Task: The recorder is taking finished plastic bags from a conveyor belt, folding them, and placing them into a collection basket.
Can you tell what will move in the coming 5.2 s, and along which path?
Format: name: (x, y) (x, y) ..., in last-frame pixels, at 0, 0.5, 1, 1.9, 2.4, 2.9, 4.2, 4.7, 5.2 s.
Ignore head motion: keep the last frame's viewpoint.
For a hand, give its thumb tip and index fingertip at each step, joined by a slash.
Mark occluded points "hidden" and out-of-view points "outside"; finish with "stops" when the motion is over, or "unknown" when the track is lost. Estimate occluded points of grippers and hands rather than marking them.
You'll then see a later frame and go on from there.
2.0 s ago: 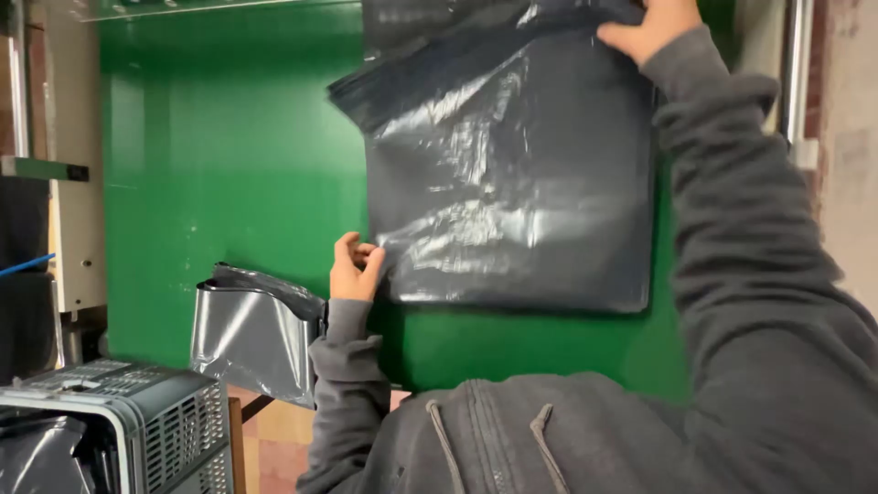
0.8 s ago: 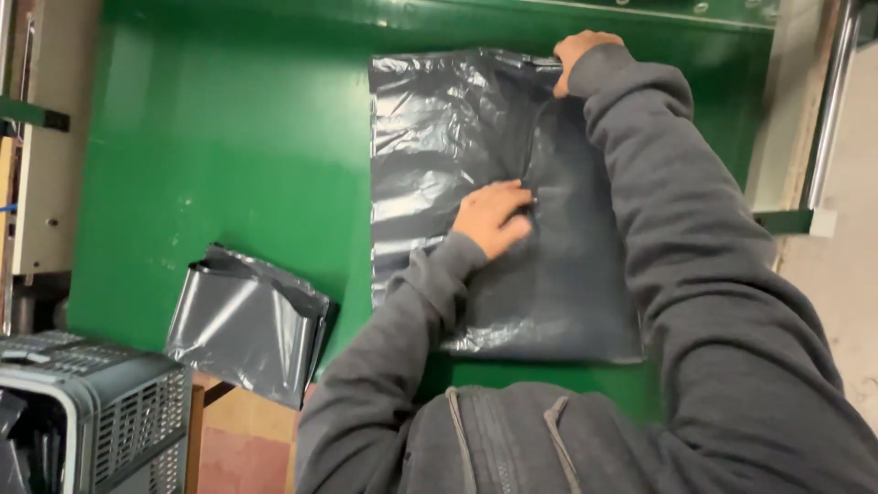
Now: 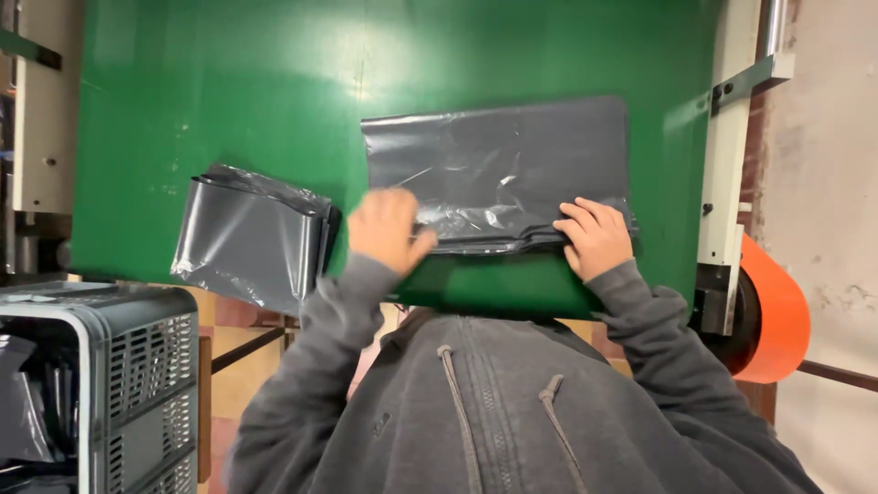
black plastic bag: (255, 237) (255, 237) (255, 237) (363, 296) (425, 329) outside hidden hidden hidden
black plastic bag: (497, 176) (559, 205) (565, 203) (396, 214) (451, 281) (171, 441) (87, 391) stops
black plastic bag: hidden hidden hidden hidden hidden hidden (215, 70) (234, 133) (229, 208)
black plastic bag: hidden hidden hidden hidden hidden hidden (521, 66) (524, 139) (546, 116)
left hand: (436, 234)/(411, 198) (528, 250)/(514, 242) (514, 163)/(477, 161) (289, 222)/(275, 223) (377, 293)/(367, 282) outside (262, 320)/(275, 322) (218, 253)/(226, 259) (230, 313)/(234, 302)
right hand: (570, 240)/(557, 222) (532, 308)/(512, 294) (605, 253)/(600, 247) (427, 242)/(440, 228) (469, 296)/(468, 243) outside/(225, 479) (483, 313)/(478, 308) (506, 286)/(502, 279) (679, 196)/(640, 147)

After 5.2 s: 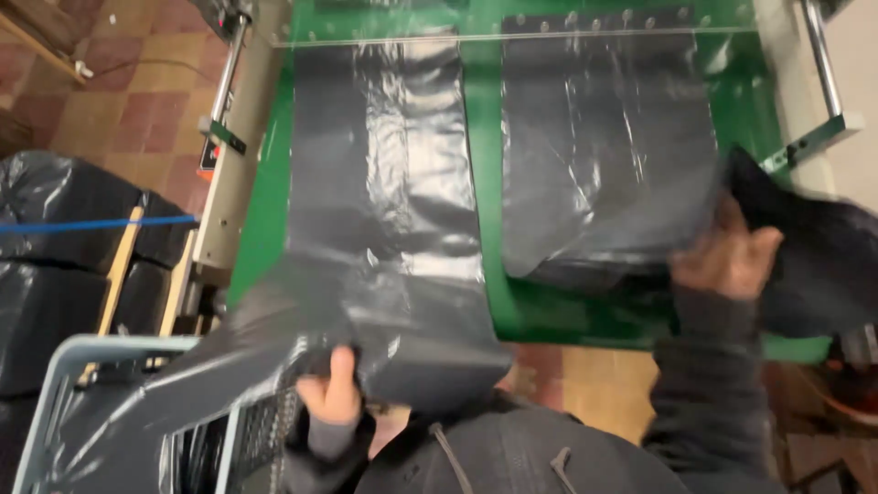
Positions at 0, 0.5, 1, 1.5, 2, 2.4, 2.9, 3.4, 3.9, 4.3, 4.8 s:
black plastic bag: (377, 240) (430, 149) (436, 188) (446, 216) (443, 235) (454, 254) (454, 263) (479, 291) (422, 300) stops
black plastic bag: (617, 178) (696, 244) (696, 244) (696, 244) (696, 244) (696, 244) (696, 244) (696, 244) (635, 224) (711, 230) (854, 316)
left hand: (345, 355)/(349, 345) (371, 175)/(349, 156) (388, 245)/(360, 237) (446, 193)/(430, 166) (295, 184)/(320, 201) (383, 290)/(360, 263) (444, 368)/(437, 360) (420, 300)/(408, 304) (532, 275)/(518, 251) (601, 273)/(572, 229) (625, 386)/(634, 380)
right hand: (772, 234)/(719, 194) (510, 201)/(517, 198) (536, 226)/(555, 210) (493, 120)/(502, 88) (531, 255)/(517, 243) (539, 299)/(529, 290) (447, 346)/(431, 327) (546, 323)/(540, 318) (749, 254)/(776, 217) (837, 305)/(835, 293) outside

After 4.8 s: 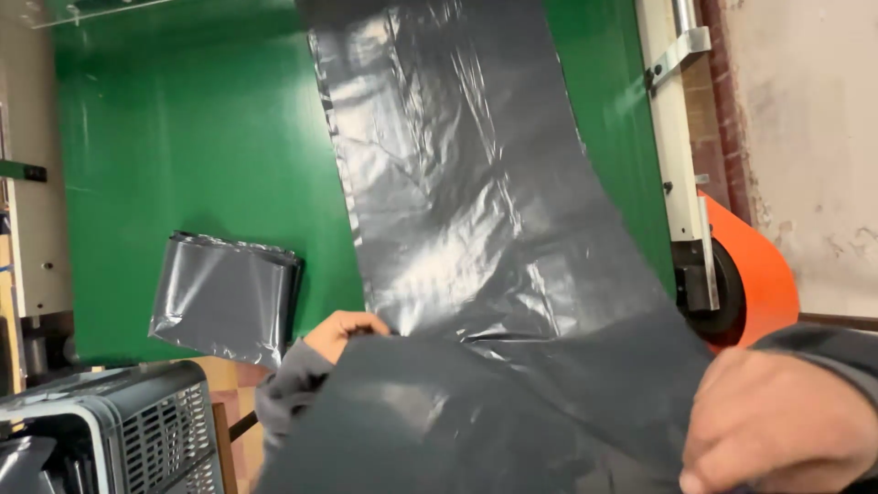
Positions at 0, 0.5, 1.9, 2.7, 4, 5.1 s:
black plastic bag: (228, 298) (228, 298) (228, 298) (228, 298) (228, 298) outside
black plastic bag: (487, 274) (425, 121) (420, 151) (478, 197) (251, 285) outside
left hand: (378, 346)/(388, 338) (313, 162)/(324, 164) (296, 123)/(315, 126) (467, 264)/(464, 259) (196, 269)/(172, 258) outside
right hand: (736, 472)/(692, 478) outside (507, 185)/(496, 179) (480, 292)/(473, 276) (374, 266)/(378, 249) outside

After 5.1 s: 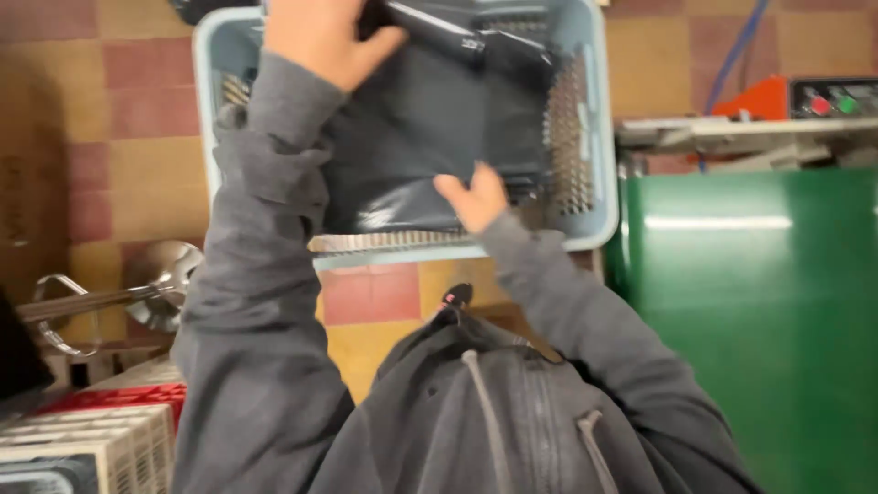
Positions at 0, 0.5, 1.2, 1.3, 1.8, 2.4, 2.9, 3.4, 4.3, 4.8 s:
black plastic bag: (432, 137) (299, 113) hidden hidden hidden hidden hidden hidden hidden hidden
black plastic bag: (432, 117) (287, 94) (347, 225) (347, 225) (347, 225) (347, 225) hidden hidden hidden hidden
left hand: (397, 37)/outside (312, 77)/(289, 33) (645, 211)/(654, 212) (668, 204)/(675, 208) (646, 75)/(651, 96) (592, 126)/(607, 117) outside outside outside outside
right hand: (448, 185)/(452, 165) (335, 159)/(344, 140) (593, 415)/(601, 391) (612, 473)/(621, 456) (683, 384)/(672, 369) (730, 407)/(713, 379) outside outside outside outside

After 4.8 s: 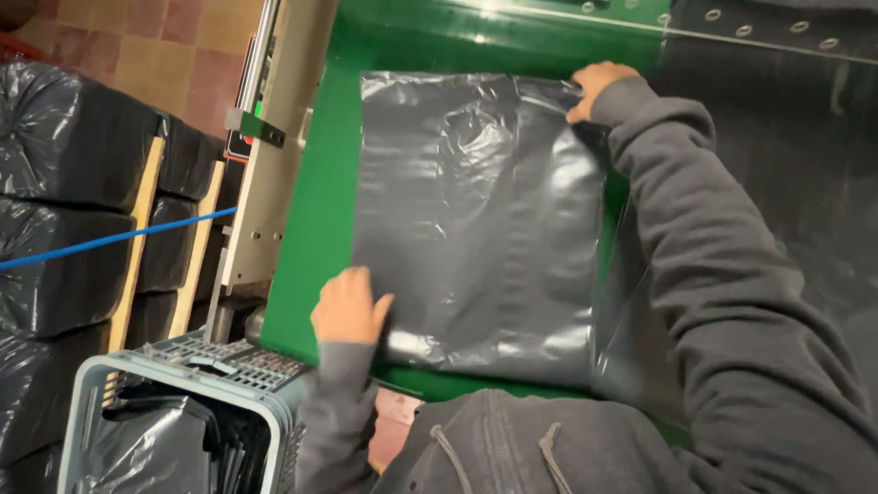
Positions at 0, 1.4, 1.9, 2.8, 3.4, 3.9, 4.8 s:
black plastic bag: (477, 226) (479, 284) (494, 284) (411, 295) stops
black plastic bag: (775, 233) (775, 233) (775, 233) (737, 249) outside (720, 211) (698, 212)
left hand: (390, 299)/(367, 271) (454, 399)/(451, 383) (428, 286)/(417, 288) (599, 299)/(577, 256) (600, 397)/(616, 391) (573, 179)/(566, 180) (612, 169)/(623, 170)
right hand: (573, 118)/(581, 93) (470, 378)/(448, 340) (551, 333)/(540, 331) (816, 308)/(832, 297) outside (851, 89)/(853, 71) (761, 132)/(766, 102)

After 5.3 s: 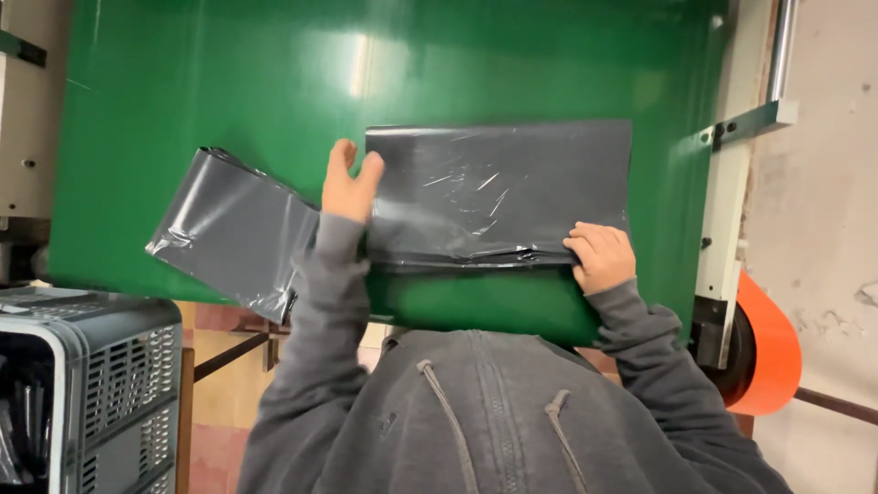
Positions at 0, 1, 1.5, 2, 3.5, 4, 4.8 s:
black plastic bag: (233, 233) (233, 233) (233, 233) (233, 233) (241, 419) hidden hidden
black plastic bag: (497, 195) (573, 256) (580, 272) (299, 303) (87, 492) outside outside
black plastic bag: hidden hidden hidden hidden hidden (283, 103) (252, 168)
black plastic bag: hidden hidden hidden hidden hidden (455, 167) (521, 248)
left hand: (382, 165)/(357, 148) (522, 172)/(519, 227) (544, 202)/(533, 199) (280, 250)/(251, 236) (174, 413)/(140, 402) (54, 374)/(7, 378) (224, 294)/(253, 296)
right hand: (580, 255)/(564, 240) (578, 326)/(575, 324) (602, 316)/(604, 310) (457, 260)/(460, 244) (238, 427)/(243, 404) (323, 423)/(325, 421) (533, 329)/(518, 328)

